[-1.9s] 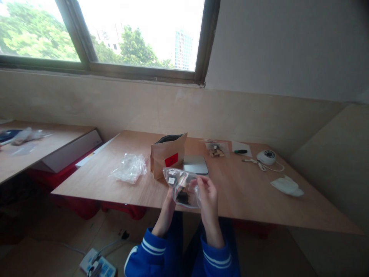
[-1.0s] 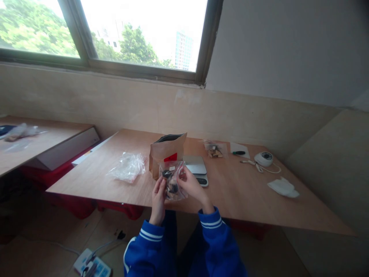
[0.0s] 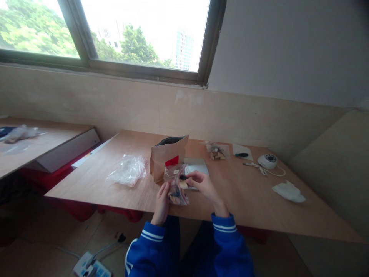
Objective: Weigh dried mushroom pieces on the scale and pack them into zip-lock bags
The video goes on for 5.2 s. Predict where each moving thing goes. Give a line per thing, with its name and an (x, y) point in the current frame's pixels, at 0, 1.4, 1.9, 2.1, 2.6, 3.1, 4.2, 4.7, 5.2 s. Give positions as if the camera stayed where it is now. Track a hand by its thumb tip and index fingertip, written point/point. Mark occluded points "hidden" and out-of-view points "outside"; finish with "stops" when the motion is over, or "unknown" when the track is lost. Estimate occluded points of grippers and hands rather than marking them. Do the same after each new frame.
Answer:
clear zip-lock bag: (176, 185) (174, 184) (174, 185) (173, 185) (177, 185) (178, 184) (183, 189) (184, 189) (182, 185)
bunch of dried mushroom pieces: (184, 182) (170, 137) (170, 141) hidden hidden hidden hidden hidden hidden
bunch of dark dried mushroom pieces: hidden hidden hidden hidden hidden (177, 190) (182, 185) (184, 182) (194, 181)
left hand: (169, 184)/(171, 181) (168, 183)/(174, 181) (168, 183)/(174, 182) (167, 183)/(174, 181) (173, 197)/(175, 183) (173, 189)/(171, 186) (175, 189)/(173, 182) stops
right hand: (186, 181)/(186, 178) (175, 135)/(174, 134) (169, 143)/(170, 149) (172, 137)/(174, 147) (182, 187)/(179, 190) (178, 192)/(175, 174) (181, 182)/(182, 181) (182, 179)/(184, 176) (194, 181)/(191, 175)

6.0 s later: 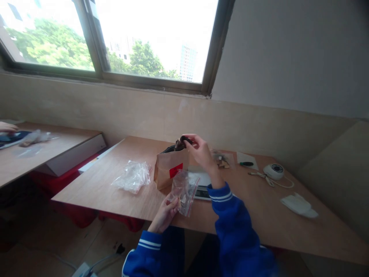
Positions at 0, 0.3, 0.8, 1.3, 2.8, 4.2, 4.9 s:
clear zip-lock bag: (184, 193) (184, 193) (184, 193) (183, 192) (167, 186) (181, 201) (187, 200)
bunch of dark dried mushroom pieces: (182, 142) (179, 144) (175, 148) hidden hidden hidden hidden
left hand: (178, 199)/(179, 190) (178, 199)/(178, 189) (178, 199)/(178, 190) (178, 199)/(178, 190) (165, 196)/(161, 187) (168, 183)/(170, 186) (177, 202)/(178, 197)
right hand: (184, 141)/(183, 136) (180, 144)/(176, 143) (174, 147)/(175, 150) (178, 144)/(179, 150) (193, 164)/(196, 157) (187, 205)/(186, 196) (198, 193)/(193, 196)

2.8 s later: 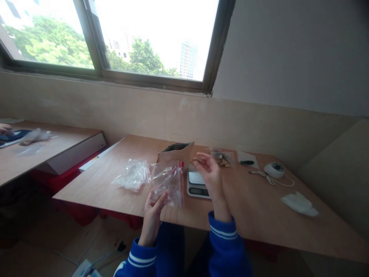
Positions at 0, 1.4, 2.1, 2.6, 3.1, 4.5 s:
clear zip-lock bag: (168, 185) (181, 199) (188, 199) (170, 203) (139, 173) (139, 175)
clear zip-lock bag: (224, 159) (224, 159) (224, 159) (224, 159) (223, 158) (191, 192)
left hand: (166, 194)/(161, 186) (169, 181)/(170, 185) (178, 200)/(179, 196) (155, 201)/(157, 202) (130, 174)/(128, 174) (188, 201)/(184, 198)
right hand: (194, 162)/(197, 155) (188, 203)/(186, 195) (199, 191)/(194, 195) (205, 190)/(195, 190) (216, 165)/(215, 159) (189, 192)/(187, 192)

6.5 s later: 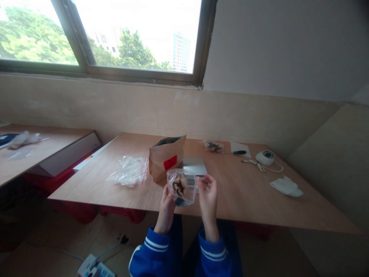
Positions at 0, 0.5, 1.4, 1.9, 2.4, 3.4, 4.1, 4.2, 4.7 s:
clear zip-lock bag: (182, 187) (174, 187) (175, 188) (176, 188) (177, 190) (174, 190) stops
bunch of dried mushroom pieces: hidden hidden (182, 186) (185, 183) (186, 185) (182, 137) (170, 141) (169, 141) hidden
left hand: (173, 189)/(175, 181) (162, 186)/(170, 178) (169, 188)/(170, 181) (170, 188)/(172, 182) (172, 189)/(172, 185) (166, 187)/(169, 183) (167, 187)/(169, 184) (166, 188)/(170, 184) (162, 189)/(167, 183)
right hand: (200, 178)/(203, 177) (180, 188)/(185, 181) (179, 188)/(183, 183) (182, 186)/(186, 182) (181, 188)/(184, 180) (182, 141)/(184, 132) (171, 140)/(172, 135) (170, 141)/(170, 140) (193, 150)/(186, 149)

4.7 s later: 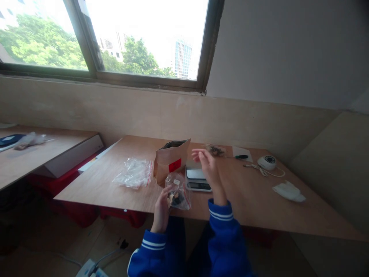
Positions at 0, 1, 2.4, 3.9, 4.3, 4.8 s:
clear zip-lock bag: (178, 192) (187, 192) (180, 189) (175, 191) stops
bunch of dried mushroom pieces: (175, 199) (185, 193) (195, 191) (177, 144) (184, 135) hidden
left hand: (168, 192)/(172, 186) (178, 197)/(177, 188) (172, 192)/(172, 188) (165, 192)/(167, 188) stops
right hand: (199, 153)/(192, 153) (184, 199)/(181, 186) (196, 187)/(194, 183) (173, 145)/(174, 145) (176, 140)/(180, 130) (182, 136)/(178, 138)

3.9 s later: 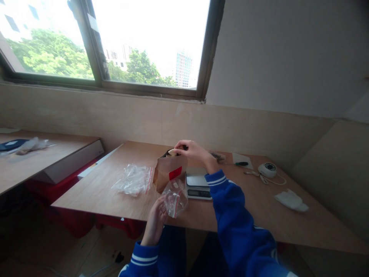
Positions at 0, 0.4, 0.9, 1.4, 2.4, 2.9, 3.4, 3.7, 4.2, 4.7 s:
clear zip-lock bag: (175, 199) (175, 198) (174, 199) (178, 198) (183, 207) (186, 206) (177, 207) (183, 196) (122, 183) (136, 178)
bunch of dried mushroom pieces: (178, 150) (184, 142) hidden hidden hidden hidden hidden hidden hidden hidden
left hand: (165, 199)/(167, 195) (165, 199)/(167, 195) (164, 200)/(166, 196) (169, 199)/(170, 197) (172, 196)/(171, 200) (175, 196)/(171, 195) (162, 194)/(156, 189) (182, 209)/(183, 203) (112, 184)/(110, 185) (131, 182)/(124, 177)
right hand: (174, 151)/(174, 152) (176, 146)/(181, 136) (182, 143)/(178, 144) (194, 161)/(190, 162) (194, 182)/(192, 186) (198, 192)/(200, 183) (188, 208)/(187, 208) (197, 200)/(195, 198) (212, 198)/(207, 198) (219, 175)/(215, 173)

